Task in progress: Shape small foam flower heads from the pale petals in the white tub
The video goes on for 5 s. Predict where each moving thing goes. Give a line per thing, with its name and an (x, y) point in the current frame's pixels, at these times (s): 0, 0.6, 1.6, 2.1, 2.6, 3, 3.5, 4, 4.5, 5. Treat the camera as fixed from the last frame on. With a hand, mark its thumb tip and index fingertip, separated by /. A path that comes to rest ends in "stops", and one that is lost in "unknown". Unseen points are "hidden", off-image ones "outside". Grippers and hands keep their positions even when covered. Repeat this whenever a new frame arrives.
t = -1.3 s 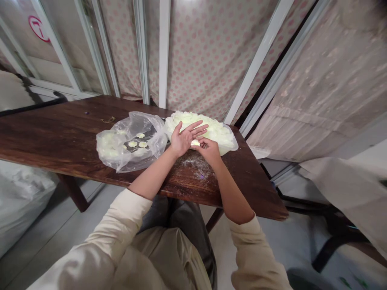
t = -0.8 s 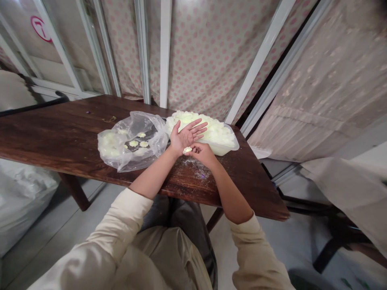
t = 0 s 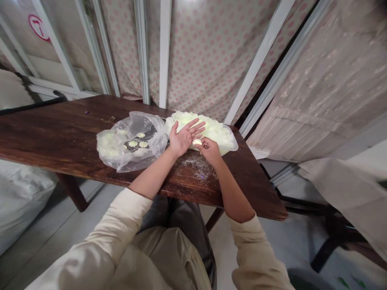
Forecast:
small stack of pale foam petals: (197, 143) (192, 146) (191, 146) (190, 146) (204, 138) (213, 136) (213, 136) (206, 140) (204, 141) (211, 139)
left hand: (178, 120)/(200, 119) (177, 121)/(198, 118) (172, 123)/(189, 116) (170, 124)/(186, 115) (171, 123)/(188, 116) (177, 120)/(194, 116) (183, 119)/(197, 114) (179, 120)/(196, 114) (195, 129)/(210, 123) (201, 129)/(207, 125)
right hand: (193, 146)/(196, 148) (188, 149)/(190, 151) (187, 151)/(190, 153) (187, 150)/(189, 151) (200, 139)/(203, 138) (212, 134)/(210, 139) (209, 135)/(209, 139) (207, 137)/(208, 143) (208, 137)/(209, 146) (214, 135)/(213, 145)

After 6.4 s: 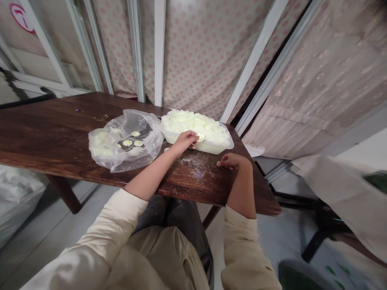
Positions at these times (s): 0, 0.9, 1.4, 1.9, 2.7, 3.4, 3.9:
pale round foam petal: (219, 164) (214, 146) (204, 144) (203, 142) (214, 161) stops
left hand: (200, 138)/(197, 138) (202, 141)/(205, 144) (205, 140)/(202, 141) (204, 137)/(200, 143) (204, 141)/(202, 130) (206, 145)/(200, 135) (206, 144)/(201, 136)
right hand: (217, 167)/(223, 166) (215, 138)/(215, 143) (206, 140)/(206, 147) (207, 139)/(208, 145) (223, 134)/(226, 130) (214, 136)/(213, 143) (206, 139)/(207, 145)

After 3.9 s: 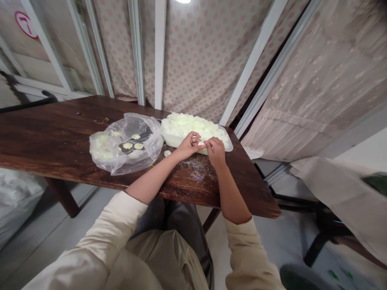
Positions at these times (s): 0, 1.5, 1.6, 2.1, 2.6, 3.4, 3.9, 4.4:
left hand: (205, 146)/(200, 138) (206, 144)/(200, 149) (205, 144)/(202, 148) (204, 144)/(203, 145) (204, 145)/(203, 142) (174, 149)/(166, 149) (168, 157)/(165, 155) (173, 129)/(172, 129)
right hand: (205, 141)/(206, 148) (212, 138)/(211, 146) (219, 136)/(216, 144) (211, 140)/(208, 141) (236, 138)/(235, 139) (213, 166)/(217, 166) (208, 156)/(210, 157) (212, 140)/(215, 133)

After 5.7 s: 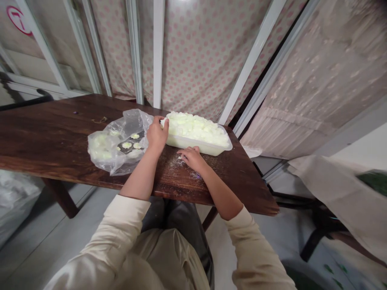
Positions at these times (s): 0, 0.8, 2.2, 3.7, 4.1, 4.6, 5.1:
left hand: (166, 120)/(163, 120) (168, 121)/(164, 121) (168, 122)/(166, 122) (170, 122)/(167, 122) (171, 123)/(168, 122) stops
right hand: (182, 157)/(177, 154) (183, 162)/(182, 163) (184, 160)/(183, 162) (188, 164)/(187, 165) (189, 163)/(188, 163) (187, 164)/(186, 164) (191, 161)/(189, 162)

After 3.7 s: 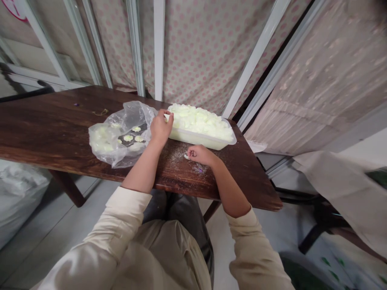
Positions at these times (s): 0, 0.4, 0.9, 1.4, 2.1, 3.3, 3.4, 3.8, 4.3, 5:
small stack of pale foam petals: (167, 117) (167, 116) (167, 117) (168, 117) (166, 113) (173, 120) (173, 120) (173, 120) (180, 122) (199, 135)
pale round foam petal: (187, 156) (189, 154) (185, 156) (190, 153) (190, 157) (197, 159) (199, 159) (198, 160) (213, 133) hidden
left hand: (171, 115)/(169, 115) (172, 115)/(169, 114) (173, 115)/(170, 115) (175, 118)/(170, 115) (167, 114)/(165, 108) (180, 121)/(173, 110) (180, 122)/(173, 110) (180, 123)/(174, 111) (187, 127)/(185, 119) (204, 138)/(204, 127)
right hand: (190, 158)/(189, 158) (191, 156)/(190, 157) (189, 158)/(188, 158) (193, 155)/(191, 156) (194, 157)/(193, 158) (202, 160)/(201, 160) (203, 159)/(202, 159) (203, 160)/(202, 160) (213, 133)/(215, 134) (203, 136)/(203, 140)

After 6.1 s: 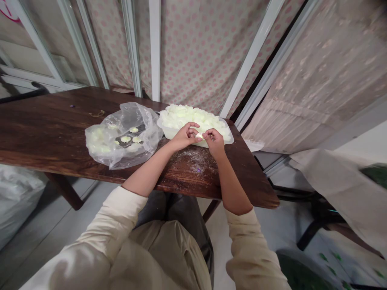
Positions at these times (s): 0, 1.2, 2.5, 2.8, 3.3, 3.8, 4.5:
left hand: (202, 140)/(200, 128) (201, 137)/(199, 140) (203, 135)/(196, 139) (203, 136)/(196, 140) (192, 125)/(187, 129) (173, 122)/(166, 122) (173, 119)/(166, 121)
right hand: (202, 133)/(204, 136) (204, 134)/(204, 138) (204, 133)/(204, 139) (207, 132)/(207, 138) (220, 129)/(218, 137) stops

